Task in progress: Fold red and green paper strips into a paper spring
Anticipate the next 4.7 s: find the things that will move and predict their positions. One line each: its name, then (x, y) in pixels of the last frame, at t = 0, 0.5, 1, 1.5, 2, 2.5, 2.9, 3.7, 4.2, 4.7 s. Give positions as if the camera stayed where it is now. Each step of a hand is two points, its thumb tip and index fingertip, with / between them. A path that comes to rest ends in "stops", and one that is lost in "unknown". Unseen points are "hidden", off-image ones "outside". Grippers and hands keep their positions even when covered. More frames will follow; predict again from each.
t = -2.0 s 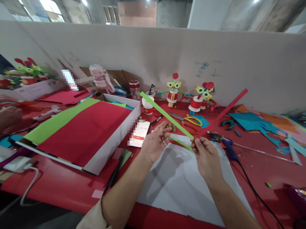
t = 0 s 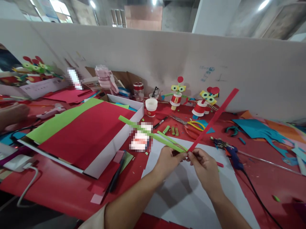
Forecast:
left hand: (189, 153)/(189, 155) (187, 150)/(185, 153) (187, 149)/(185, 149) (187, 149)/(186, 150) (189, 149)/(189, 151) (187, 148)/(185, 150) (190, 151)/(188, 152) (187, 152)/(183, 150) (188, 150)/(185, 151) (187, 149)/(183, 149)
right hand: (187, 151)/(188, 156) (194, 147)/(187, 149) (189, 152)/(187, 148) (191, 153)/(187, 148) (191, 152)/(187, 148) (188, 152)/(187, 147) (189, 152)/(188, 149) (190, 150)/(188, 149) (186, 152)/(184, 151) (187, 151)/(186, 151)

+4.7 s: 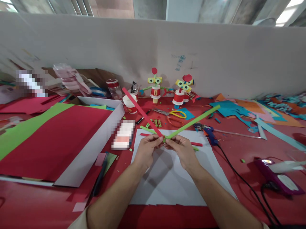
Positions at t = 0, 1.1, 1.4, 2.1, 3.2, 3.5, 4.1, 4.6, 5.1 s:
joined red and green paper strips: (164, 139) (169, 139) (169, 139) (167, 137) (154, 130) (155, 131) (158, 134) (159, 135) (162, 137)
left hand: (165, 138)/(163, 139) (169, 141)/(168, 144) (168, 139)/(167, 144) (165, 137)/(166, 141) (154, 130)/(153, 132) (155, 131)/(153, 131) (159, 133)/(158, 134) (160, 134)/(158, 135) (163, 136)/(162, 136)
right hand: (166, 139)/(166, 140) (169, 139)/(170, 144) (169, 139)/(170, 143) (167, 139)/(167, 141) (168, 142)/(164, 139) (167, 146)/(164, 147) (166, 147)/(162, 147) (169, 147)/(165, 147) (170, 139)/(168, 136)

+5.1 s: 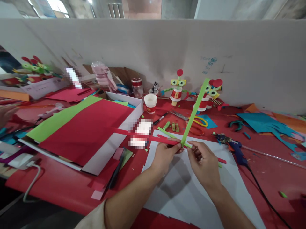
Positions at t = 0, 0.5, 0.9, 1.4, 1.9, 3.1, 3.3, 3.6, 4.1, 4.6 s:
joined red and green paper strips: (182, 144) (184, 147) (185, 147) (186, 147) (186, 147) (188, 147) (189, 147) (187, 147) (182, 146) (185, 147)
left hand: (184, 143)/(182, 143) (186, 146)/(184, 144) (187, 147)/(185, 146) (187, 146)/(183, 144) (187, 147)/(184, 145) (188, 149)/(184, 146) (186, 149)/(184, 145) (186, 149)/(181, 146) (185, 146)/(182, 143) (186, 146)/(183, 147)
right hand: (190, 148)/(187, 144) (186, 149)/(187, 147) (187, 147)/(188, 147) (191, 147)/(187, 145) (190, 147)/(187, 147) (189, 148)/(187, 149) (189, 147)/(188, 149) (188, 148)/(186, 150) (183, 151)/(181, 149) (187, 147)/(186, 152)

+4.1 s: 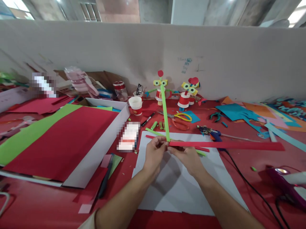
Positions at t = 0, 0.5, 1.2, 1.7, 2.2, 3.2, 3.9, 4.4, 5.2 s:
left hand: (171, 142)/(168, 139) (172, 141)/(170, 143) (174, 146)/(174, 148) (173, 142)/(172, 149) (174, 142)/(174, 145) (172, 142)/(174, 149) (171, 141)/(172, 148) (172, 140)/(172, 146) (173, 145)/(171, 143)
right hand: (169, 146)/(167, 145) (172, 142)/(172, 147) (174, 145)/(175, 149) (172, 142)/(172, 145) (172, 142)/(171, 143) (174, 142)/(172, 144) (174, 141)/(172, 141) (174, 144)/(172, 139) (174, 143)/(174, 142)

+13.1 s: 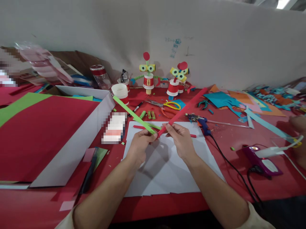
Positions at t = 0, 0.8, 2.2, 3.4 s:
left hand: (160, 135)/(157, 135) (159, 131)/(156, 132) (159, 131)/(152, 131) (159, 131)/(155, 128)
right hand: (167, 124)/(164, 128) (160, 134)/(158, 130) (159, 134)/(158, 133) (158, 133)/(156, 130)

